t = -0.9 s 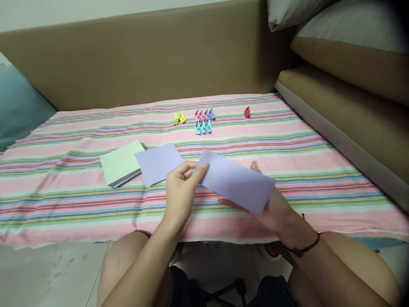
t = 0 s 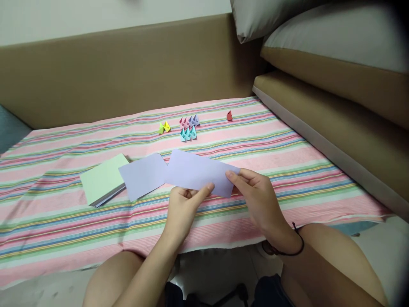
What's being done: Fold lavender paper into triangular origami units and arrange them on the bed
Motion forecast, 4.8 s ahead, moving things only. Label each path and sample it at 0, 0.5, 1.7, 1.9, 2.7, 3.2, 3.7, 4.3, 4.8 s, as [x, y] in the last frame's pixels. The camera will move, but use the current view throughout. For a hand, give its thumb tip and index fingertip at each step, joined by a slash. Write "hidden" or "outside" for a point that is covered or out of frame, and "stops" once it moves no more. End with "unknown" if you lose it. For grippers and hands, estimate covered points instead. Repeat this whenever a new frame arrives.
narrow lavender paper strip: [202, 173] [188, 205] [202, 171] [190, 166] [227, 177] [213, 193] [219, 192] [209, 181] [215, 182]
left hand: [213, 185]/[210, 189] [188, 188]/[194, 184] [209, 183]/[207, 187] [201, 179]/[198, 182] [171, 167]/[162, 166] [207, 186]/[204, 182] [193, 180]/[194, 173] [187, 179]/[182, 177] [199, 191]/[192, 161]
right hand: [227, 173]/[225, 182] [230, 193]/[213, 197] [217, 183]/[224, 191] [232, 173]/[233, 174] [242, 169]/[237, 169] [219, 184]/[220, 181] [225, 179]/[222, 175] [240, 184]/[228, 171] [244, 182]/[236, 173]

